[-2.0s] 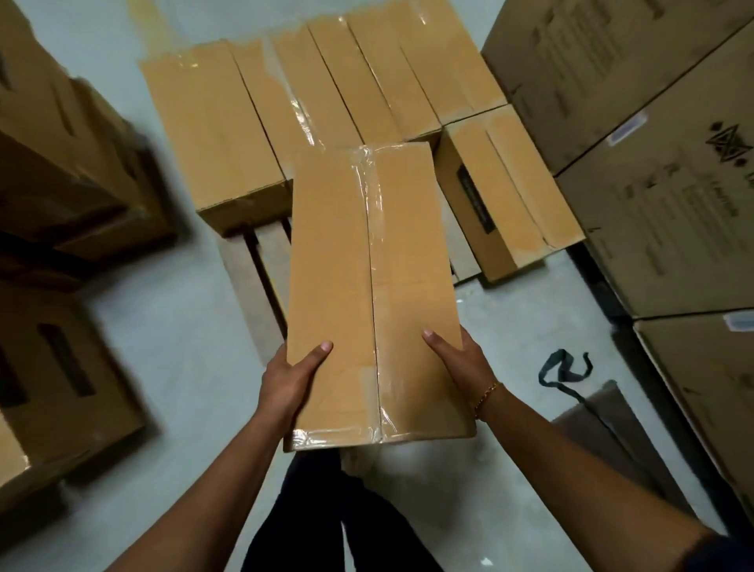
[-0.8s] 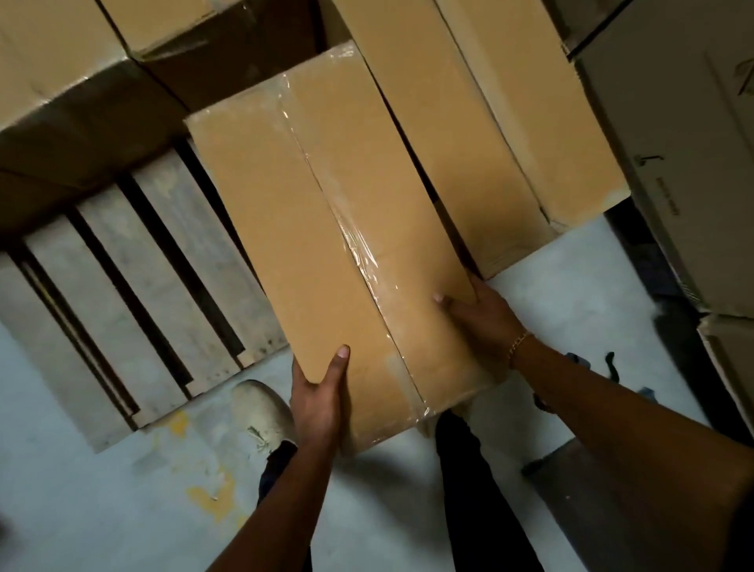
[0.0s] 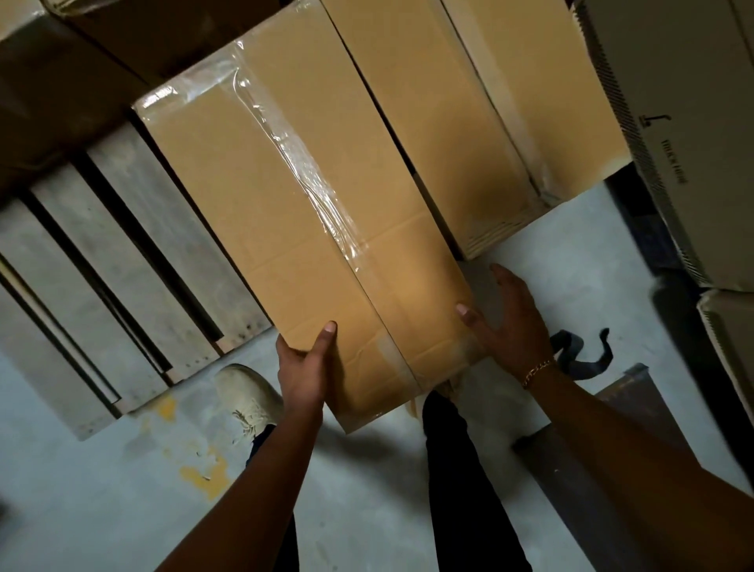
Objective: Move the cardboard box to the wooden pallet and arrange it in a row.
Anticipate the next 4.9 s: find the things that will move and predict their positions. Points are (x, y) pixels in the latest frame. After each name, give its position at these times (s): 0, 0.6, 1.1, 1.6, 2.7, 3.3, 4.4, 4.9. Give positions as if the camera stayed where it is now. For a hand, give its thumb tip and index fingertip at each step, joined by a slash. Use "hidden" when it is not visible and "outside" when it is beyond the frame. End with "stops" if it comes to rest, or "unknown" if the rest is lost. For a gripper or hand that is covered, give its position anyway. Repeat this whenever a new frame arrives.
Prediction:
taped brown cardboard box: (316, 206) (315, 202) (312, 196) (310, 180) (289, 150) (281, 136) (271, 128) (265, 119)
left hand: (332, 321)/(296, 322) (337, 332)/(297, 325) (334, 324)/(302, 318) (329, 306)/(301, 298) (305, 267)/(274, 261) (291, 251)/(264, 250) (285, 241)/(259, 244) (278, 233)/(250, 238)
right hand: (456, 305)/(494, 264) (472, 367)/(489, 267) (470, 364)/(482, 290) (469, 332)/(484, 258) (456, 314)/(469, 231) (445, 305)/(467, 223) (437, 291)/(458, 209) (434, 279)/(458, 209)

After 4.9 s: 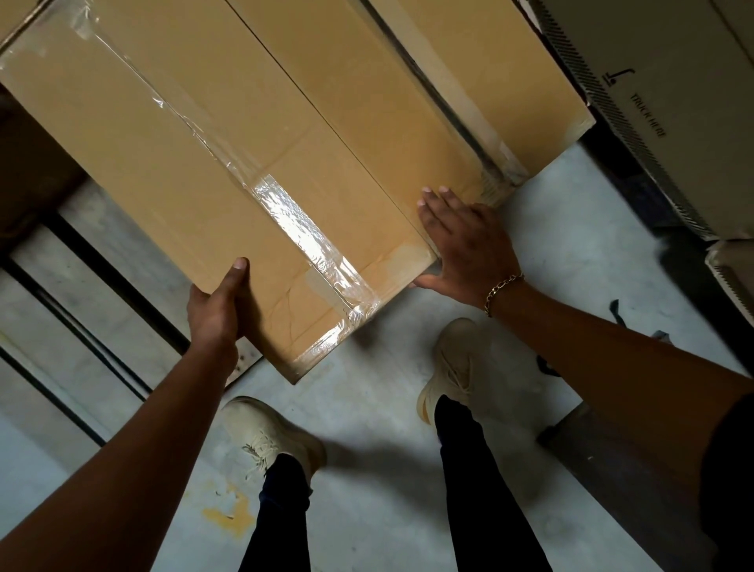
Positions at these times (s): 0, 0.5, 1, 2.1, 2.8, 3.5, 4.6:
taped brown cardboard box: (210, 144) (210, 146) (210, 144) (284, 157) stops
left hand: (238, 260)/(215, 270) (239, 261)/(219, 269) (239, 261)/(219, 269) (36, 278)/(1, 247) unknown
right hand: (414, 281)/(426, 202) (416, 281)/(427, 196) (417, 280)/(426, 198) (239, 293)/(298, 188) unknown

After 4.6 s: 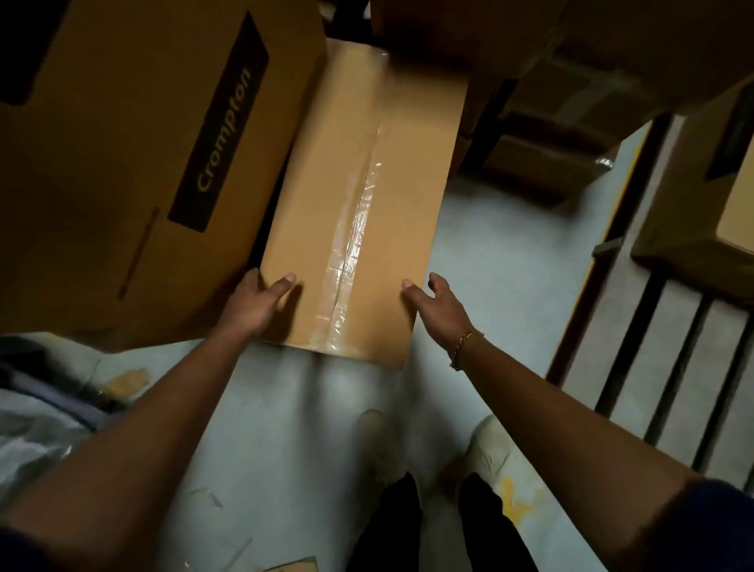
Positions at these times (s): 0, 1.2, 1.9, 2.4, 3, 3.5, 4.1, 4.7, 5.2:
taped brown cardboard box: (363, 206) (372, 232) (401, 249) (414, 249) (488, 282) (611, 378) (697, 440) (703, 415) (699, 421)
left hand: (292, 271)/(255, 266) (333, 308)/(314, 289) (332, 305)/(320, 279) (355, 306)/(335, 280) (462, 361)/(442, 333) (660, 497)/(631, 457) outside/(744, 527) outside/(735, 509) outside/(753, 504)
right hand: (407, 279)/(430, 273) (437, 325)/(469, 301) (435, 352)/(471, 329) (451, 353)/(489, 332) (564, 415)/(601, 395) outside outside outside outside

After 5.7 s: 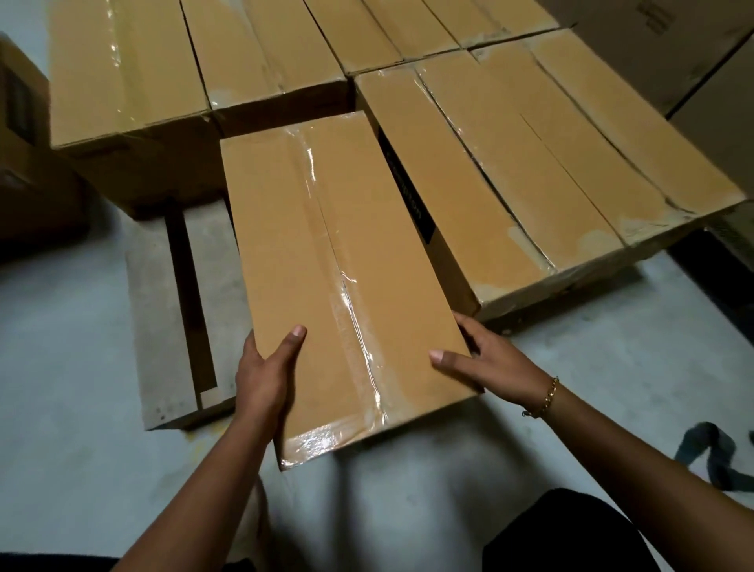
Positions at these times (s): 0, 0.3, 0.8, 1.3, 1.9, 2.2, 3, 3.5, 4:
taped brown cardboard box: (344, 277) (345, 276) (356, 258) (356, 241) (352, 230) (352, 228) (349, 223) (350, 219) (351, 216)
left hand: (298, 327)/(279, 323) (302, 324)/(280, 321) (313, 304)/(292, 304) (312, 287)/(293, 285) (311, 285)/(293, 284) (311, 278)/(290, 279) (306, 277)/(285, 281) (302, 280)/(284, 282) (299, 279)/(268, 282)
right hand: (432, 355)/(438, 310) (453, 424)/(459, 330) (461, 379)/(502, 274) (461, 352)/(487, 262) (454, 343)/(484, 254) (448, 333)/(482, 255) (450, 327)/(486, 253) stops

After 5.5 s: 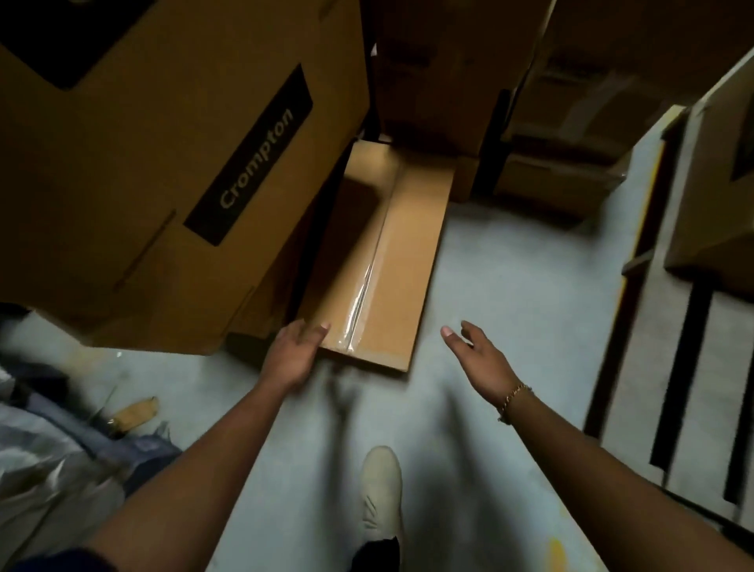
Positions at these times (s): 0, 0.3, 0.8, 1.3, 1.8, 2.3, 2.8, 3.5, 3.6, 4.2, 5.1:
taped brown cardboard box: (377, 254) (374, 258) (373, 266) (416, 287) (533, 339) (671, 421) (748, 481) outside outside outside outside
left hand: (326, 317)/(304, 316) (331, 286)/(308, 280) (338, 278)/(319, 276) (371, 311)/(356, 315) (482, 362)/(459, 353) (598, 444)/(577, 425) (671, 493)/(644, 467) (720, 524)/(669, 464) (723, 519)/(675, 464) (739, 504)/(688, 452) outside/(700, 436)
right hand: (445, 324)/(461, 318) (419, 292)/(439, 289) (396, 298)/(419, 292) (448, 318)/(467, 301) (587, 382)/(599, 361) (740, 501)/(753, 473) outside outside outside outside outside

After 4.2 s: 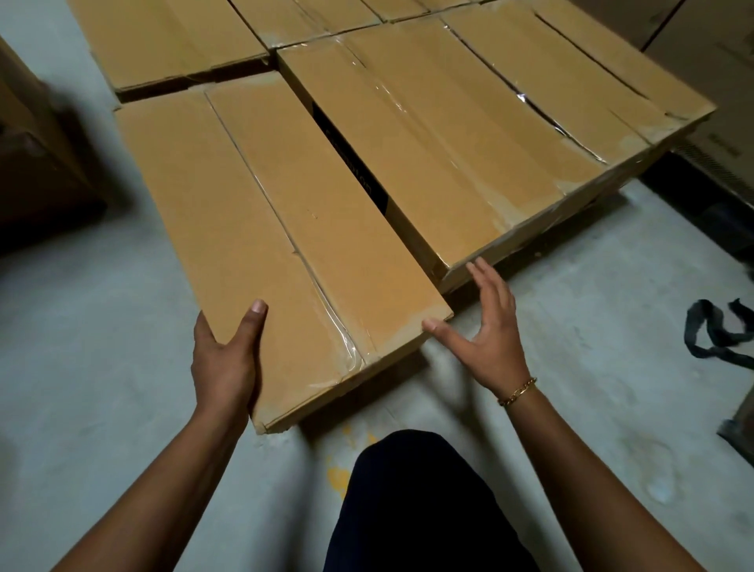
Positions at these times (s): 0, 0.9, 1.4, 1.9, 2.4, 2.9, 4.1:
taped brown cardboard box: (283, 236) (283, 217) (287, 215) (282, 208) (280, 204) (290, 205) (285, 194)
left hand: (252, 300)/(219, 300) (255, 275)/(222, 277) (262, 275)/(225, 274) (261, 266)/(224, 265) (262, 262)/(215, 261) (267, 264)/(221, 261) (219, 257)/(166, 250)
right hand: (428, 320)/(467, 263) (417, 306)/(445, 230) (414, 300)/(442, 219) (411, 290)/(437, 222) (405, 288)/(438, 221) (399, 272)/(431, 216) (366, 244)/(407, 195)

